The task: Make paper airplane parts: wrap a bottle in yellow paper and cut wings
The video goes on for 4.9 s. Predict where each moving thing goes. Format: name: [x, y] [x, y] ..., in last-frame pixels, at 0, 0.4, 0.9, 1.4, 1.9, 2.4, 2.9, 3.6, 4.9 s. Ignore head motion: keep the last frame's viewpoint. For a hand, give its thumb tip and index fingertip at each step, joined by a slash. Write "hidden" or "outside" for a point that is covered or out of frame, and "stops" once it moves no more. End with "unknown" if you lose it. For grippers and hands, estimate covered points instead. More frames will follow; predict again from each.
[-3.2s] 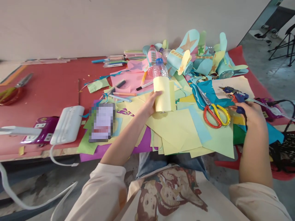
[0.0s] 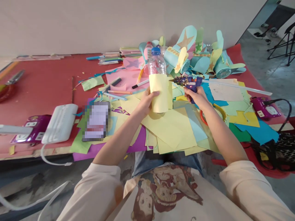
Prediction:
plastic bottle wrapped in yellow paper: [159, 86] [158, 86] [156, 85] [155, 83] [152, 83] [151, 82] [151, 83] [147, 81] [148, 84]
blue hot glue gun: [191, 82] [189, 84] [188, 84] [187, 85] [186, 86] [185, 86] [184, 86] [182, 89] [222, 79]
left hand: [160, 92]/[158, 84] [160, 92]/[158, 86] [158, 91]/[156, 86] [156, 89]/[155, 85] [154, 88]/[153, 85] [152, 87]/[152, 85] [152, 89]/[151, 84] [148, 86]/[148, 83] [145, 86]/[150, 89]
right hand: [182, 89]/[186, 94] [181, 89]/[186, 95] [180, 90]/[186, 97] [179, 92]/[185, 98] [179, 94]/[184, 98] [179, 95]/[184, 98] [179, 96]/[183, 100] [178, 99]/[183, 102] [218, 89]/[221, 88]

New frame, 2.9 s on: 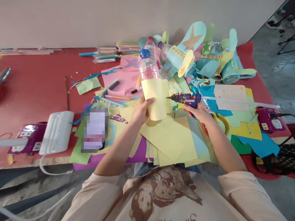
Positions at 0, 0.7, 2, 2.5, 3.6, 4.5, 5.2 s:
plastic bottle wrapped in yellow paper: [153, 91] [149, 90] [149, 92] [157, 98] [164, 100] [164, 99] [166, 102]
blue hot glue gun: [189, 99] [186, 101] [231, 92] [230, 97] stops
left hand: [154, 99]/[152, 91] [149, 96]/[149, 90] [147, 97]/[151, 97] [155, 103]/[158, 100] [164, 104]/[164, 98] [157, 100]/[167, 101] [168, 107]/[169, 102]
right hand: [182, 106]/[186, 109] [181, 109]/[186, 111] [225, 101]/[228, 99] [213, 98]/[212, 101] [172, 105]/[179, 110] [172, 109]/[165, 101] [171, 111]/[165, 99]

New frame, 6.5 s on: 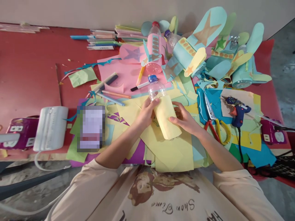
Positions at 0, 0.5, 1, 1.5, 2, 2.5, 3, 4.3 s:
plastic bottle wrapped in yellow paper: [164, 111] [165, 107] [166, 101] [171, 96] [176, 99] [180, 100] [176, 95] [150, 81]
left hand: [159, 97]/[160, 93] [166, 105]/[149, 87] [170, 110]/[148, 89] [174, 117]/[154, 87] [177, 125]/[162, 90] [177, 126]/[170, 95] [176, 124]/[168, 95] [137, 93]/[144, 80]
right hand: [168, 119]/[169, 104] [170, 115]/[170, 101] [172, 112]/[173, 99] [176, 107]/[177, 97] [175, 111]/[178, 97] [187, 99]/[178, 94] [178, 106]/[180, 98] [158, 148]/[163, 132]

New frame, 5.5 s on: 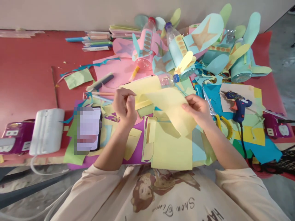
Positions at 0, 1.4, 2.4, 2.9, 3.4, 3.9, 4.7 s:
wide yellow paper strip: [168, 104] [159, 101] [171, 113] [167, 119] [168, 119] [166, 119] [165, 118]
left hand: [129, 95]/[136, 96] [150, 94]/[157, 92] [167, 107]/[164, 91] [160, 106]/[163, 102] stops
right hand: [182, 104]/[184, 106] [169, 115]/[175, 120] [175, 104]/[177, 95] [171, 109]/[172, 101] [171, 108]/[172, 104] [176, 103]/[173, 104] [176, 103]/[173, 103]

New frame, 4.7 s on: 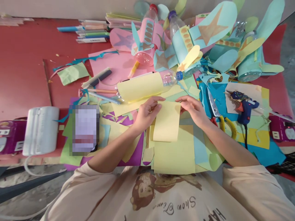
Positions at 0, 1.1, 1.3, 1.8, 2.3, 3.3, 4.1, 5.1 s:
wide yellow paper strip: [167, 121] [169, 120] [169, 120] [168, 126] [169, 119] [167, 93] [172, 90] [173, 91]
left hand: [160, 105]/[164, 102] [162, 105]/[166, 103] [161, 105]/[166, 103] [165, 110]/[170, 110] [167, 114]/[169, 101] [146, 92]/[136, 83] [152, 97]/[151, 96] [152, 98]/[150, 86]
right hand: [179, 103]/[176, 104] [178, 104]/[177, 103] [178, 105]/[177, 104] [172, 113]/[173, 113] [178, 105]/[182, 110] [189, 93]/[190, 98] [195, 91]/[195, 95] [193, 91]/[195, 95]

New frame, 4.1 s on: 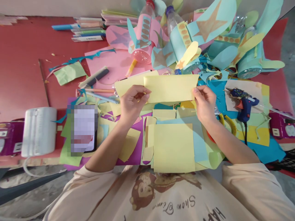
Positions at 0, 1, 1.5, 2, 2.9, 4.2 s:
wide yellow paper strip: [171, 88] [171, 89] [171, 89] [173, 89] [172, 91] [176, 99]
left hand: [150, 96]/[149, 95] [150, 97]/[148, 84] [151, 98]/[148, 82] [152, 99]/[149, 81] [156, 103]/[147, 78] [166, 111]/[163, 109]
right hand: [193, 89]/[194, 93] [192, 89]/[194, 93] [193, 89]/[194, 93] [195, 88]/[196, 93] [196, 88]/[197, 93] [202, 81]/[190, 91]

